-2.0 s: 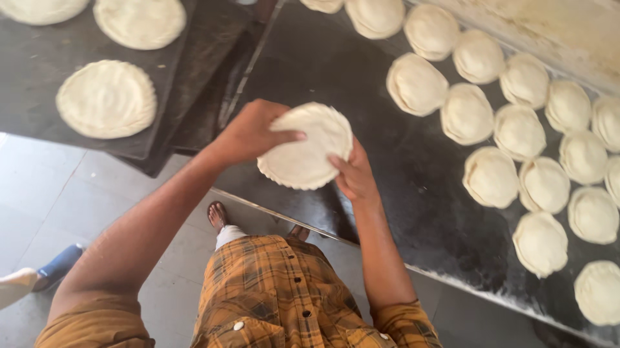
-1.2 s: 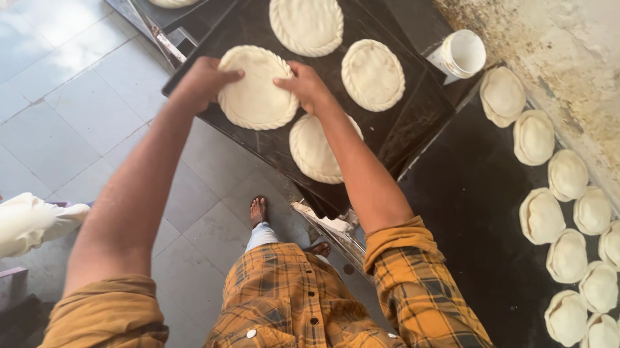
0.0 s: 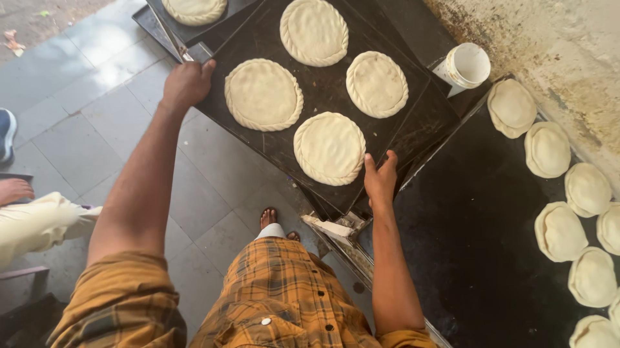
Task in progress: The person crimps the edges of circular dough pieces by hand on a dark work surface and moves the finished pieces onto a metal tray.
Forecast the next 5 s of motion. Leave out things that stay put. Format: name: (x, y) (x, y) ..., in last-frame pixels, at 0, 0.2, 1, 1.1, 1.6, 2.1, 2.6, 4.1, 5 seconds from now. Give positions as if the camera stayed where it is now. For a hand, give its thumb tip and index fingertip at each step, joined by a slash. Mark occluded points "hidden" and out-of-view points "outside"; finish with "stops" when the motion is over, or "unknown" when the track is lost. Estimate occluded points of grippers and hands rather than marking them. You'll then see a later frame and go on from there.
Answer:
crimped dough round: (263, 95) (264, 99) outside outside outside (195, 12) (195, 12) hidden hidden
dark metal baking tray: (316, 92) (315, 92) outside outside outside (236, 6) (236, 6) hidden hidden
uncrimped filled dough round: (560, 232) (560, 232) (560, 232) (560, 232) (560, 232) (560, 232) (560, 232) (560, 232) outside
left hand: (212, 63)/(200, 77) (215, 68)/(210, 81) outside/(151, 4) outside/(150, 4) outside/(153, 11) outside/(129, 3) (243, 191)/(240, 189) (494, 260)/(486, 246) outside/(596, 219)
right hand: (367, 156)/(386, 151) (378, 149)/(393, 149) (352, 50)/(364, 39) (346, 46)/(358, 35) (344, 49)/(357, 38) (355, 68)/(363, 60) (444, 244)/(446, 240) (588, 347)/(580, 339) outside

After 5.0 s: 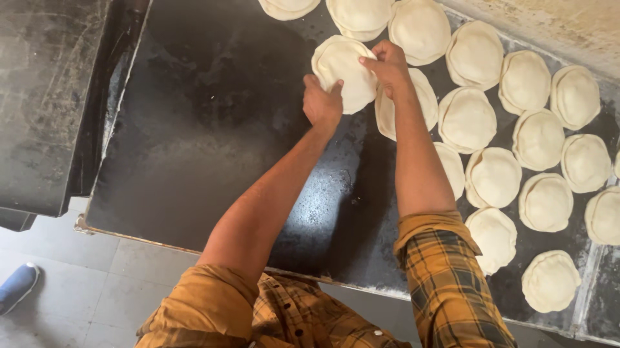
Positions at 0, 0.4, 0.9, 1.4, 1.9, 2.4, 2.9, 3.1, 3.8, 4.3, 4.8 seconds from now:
uncrimped filled dough round: (345, 73) (343, 88) (279, 194) (280, 214) (290, 226) (296, 225) (300, 218) (301, 220) (298, 219) (298, 215) (303, 212)
left hand: (343, 81)/(317, 78) (319, 95)/(307, 79) (255, 207)/(247, 180) (279, 236)/(271, 204) (290, 247)/(283, 209) (283, 279)/(279, 238) (286, 283)/(286, 254) (279, 273)/(280, 243) (292, 226)/(286, 195) (316, 220)/(316, 194) (325, 198)/(329, 192)
right hand: (361, 59)/(370, 55) (372, 69)/(386, 65) (316, 214)/(322, 206) (291, 240)/(307, 203) (288, 235)/(291, 196) (315, 286)/(314, 255) (299, 293)/(298, 263) (297, 290)/(296, 260) (335, 225)/(346, 198) (329, 211)/(338, 186) (331, 209)/(337, 200)

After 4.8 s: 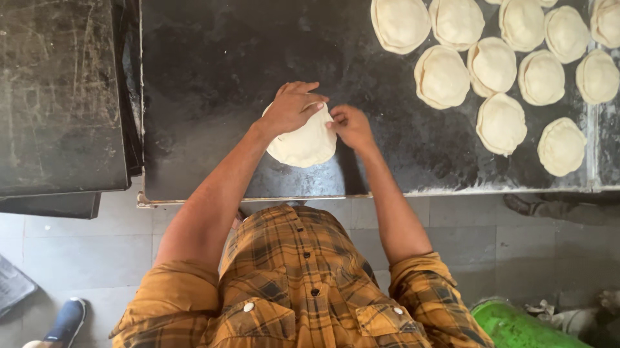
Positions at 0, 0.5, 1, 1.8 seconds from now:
uncrimped filled dough round: (300, 131) (300, 130) (307, 131) (317, 128)
left hand: (319, 106)/(323, 101) (319, 100)/(319, 101) (276, 114)/(273, 107) (290, 112)/(286, 109)
right hand: (328, 124)/(333, 113) (338, 145)/(330, 132) (341, 145)/(339, 136) (350, 158)/(343, 144)

